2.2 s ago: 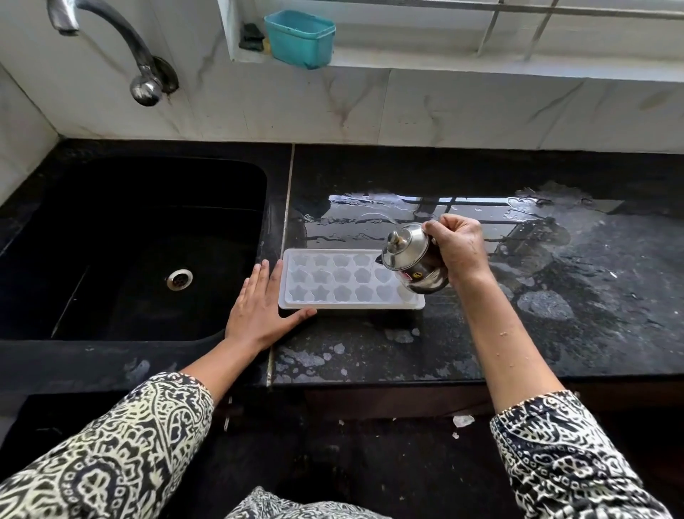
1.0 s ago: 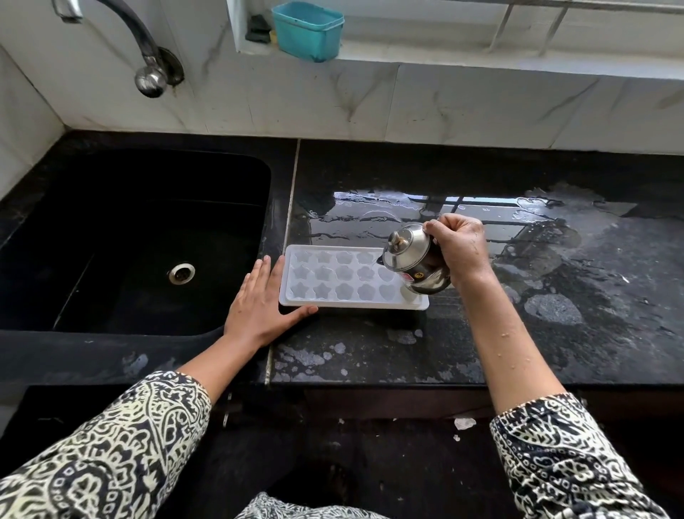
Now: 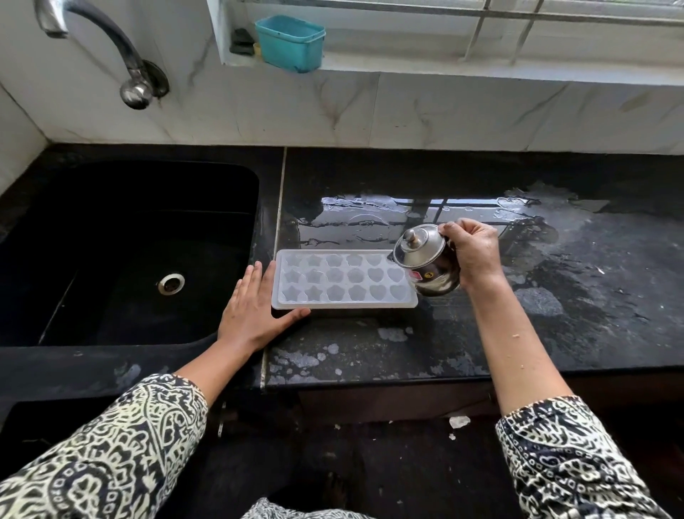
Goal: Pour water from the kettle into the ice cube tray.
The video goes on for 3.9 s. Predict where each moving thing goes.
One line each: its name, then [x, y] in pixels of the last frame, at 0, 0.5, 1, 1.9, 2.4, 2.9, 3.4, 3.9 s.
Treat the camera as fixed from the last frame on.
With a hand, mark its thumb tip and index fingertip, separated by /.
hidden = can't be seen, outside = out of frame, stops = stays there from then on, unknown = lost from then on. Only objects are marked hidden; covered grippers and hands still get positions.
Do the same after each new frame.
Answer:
small steel kettle with lid: [426, 259] [424, 260] [422, 260] [424, 258] [439, 254] [445, 263] stops
right hand: [439, 224]/[455, 236] [433, 225]/[446, 238] [432, 227]/[447, 239] [434, 222]/[447, 237] [456, 221]/[466, 228] [454, 229]/[470, 243] [453, 228]/[467, 242] [450, 229]/[462, 243]

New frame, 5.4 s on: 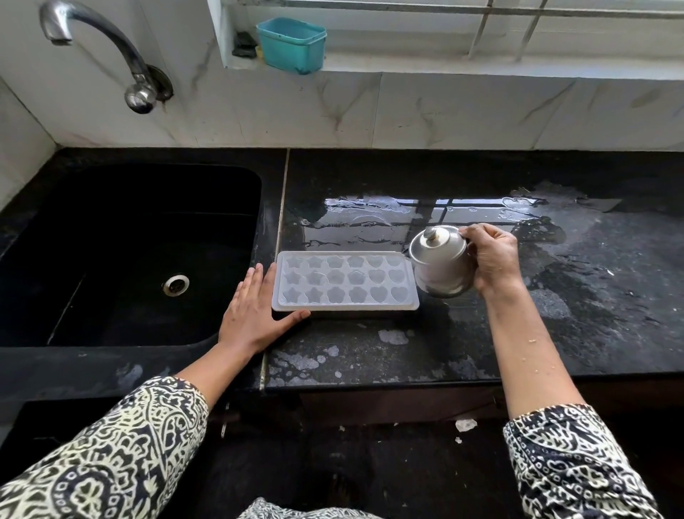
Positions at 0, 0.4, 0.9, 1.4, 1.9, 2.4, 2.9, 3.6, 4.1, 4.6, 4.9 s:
small steel kettle with lid: [441, 260] [390, 248] [332, 261] [322, 262] [325, 264] [326, 264] [325, 263] [346, 262] [350, 268] stops
right hand: [457, 230]/[467, 238] [406, 212]/[416, 220] [337, 225]/[353, 235] [322, 229]/[338, 237] [325, 232]/[343, 241] [325, 231]/[341, 240] [327, 229]/[343, 238] [352, 224]/[369, 235] [351, 233]/[366, 244] stops

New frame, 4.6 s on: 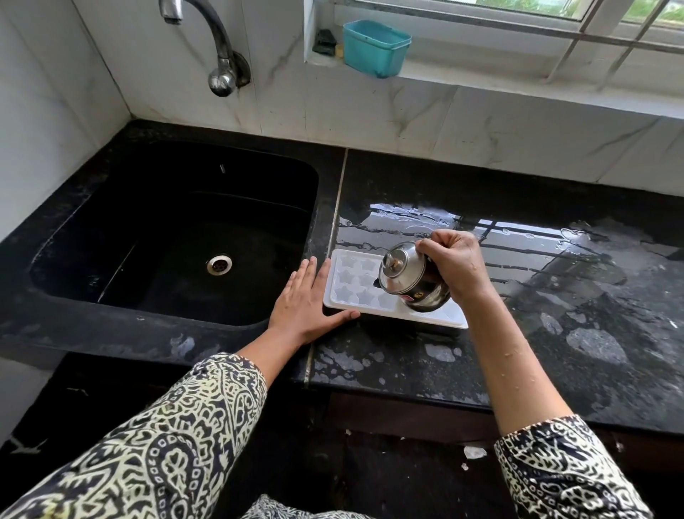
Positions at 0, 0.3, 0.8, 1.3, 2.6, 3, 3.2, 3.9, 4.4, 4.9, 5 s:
small steel kettle with lid: [414, 276] [414, 277] [414, 279] [420, 277] [447, 286] [445, 285] [444, 284] [446, 284] [446, 284] [459, 280] [462, 282]
right hand: [416, 243]/[430, 259] [416, 243]/[435, 258] [417, 244]/[433, 259] [434, 240]/[450, 254] [453, 249]/[472, 265] [451, 250]/[467, 266] [449, 249]/[462, 264] [450, 246]/[463, 262] [451, 248]/[468, 263] [476, 244]/[489, 256] [479, 245]/[494, 258]

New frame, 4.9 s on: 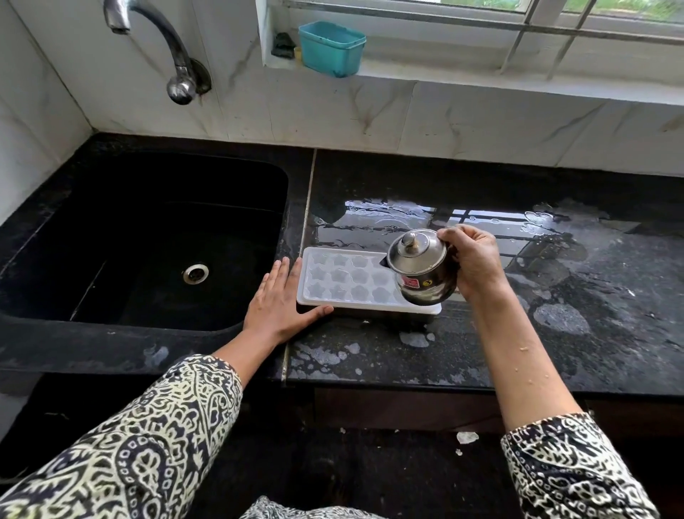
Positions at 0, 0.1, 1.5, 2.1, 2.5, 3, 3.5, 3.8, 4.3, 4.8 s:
small steel kettle with lid: [422, 266] [426, 269] [430, 276] [431, 276] [432, 276] [428, 271] [404, 273] [404, 272] [423, 268] [448, 280]
right hand: [436, 230]/[448, 241] [439, 232]/[452, 242] [433, 240]/[454, 255] [434, 240]/[453, 255] [434, 241]/[452, 255] [437, 235]/[456, 248] [404, 239]/[421, 250] [404, 238]/[418, 250] [442, 238]/[450, 245] [462, 246]/[475, 260]

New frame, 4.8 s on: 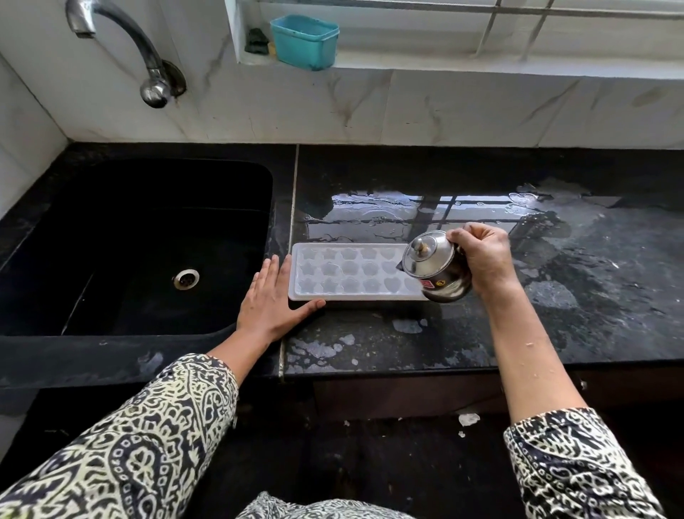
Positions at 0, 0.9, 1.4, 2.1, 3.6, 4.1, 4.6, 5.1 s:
small steel kettle with lid: [436, 265] [440, 268] [441, 266] [440, 268] [462, 272] stops
right hand: [448, 231]/[461, 243] [441, 233]/[457, 249] [444, 233]/[463, 248] [442, 232]/[459, 249] [465, 238]/[480, 254] [465, 236]/[480, 253] [465, 238]/[481, 256] [469, 239]/[492, 254]

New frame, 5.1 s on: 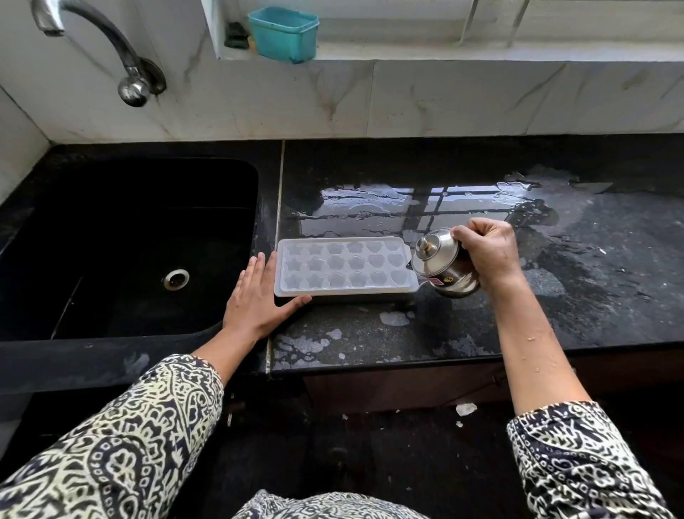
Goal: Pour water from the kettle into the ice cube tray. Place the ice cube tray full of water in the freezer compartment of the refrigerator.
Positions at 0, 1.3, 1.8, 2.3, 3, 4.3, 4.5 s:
small steel kettle with lid: [446, 263] [441, 253] [367, 187] [330, 195] stops
left hand: [308, 297]/[269, 249] [309, 296]/[270, 249] [310, 295]/[269, 248] [309, 295]/[270, 248] [309, 294]/[269, 248] [282, 264]/[287, 259] [282, 268]/[283, 256]
right hand: [452, 229]/[473, 243] [460, 225]/[468, 230] [392, 163]/[396, 169] [349, 173]/[357, 180] [353, 174]/[353, 188] [408, 263]/[413, 255] [406, 267]/[410, 256]

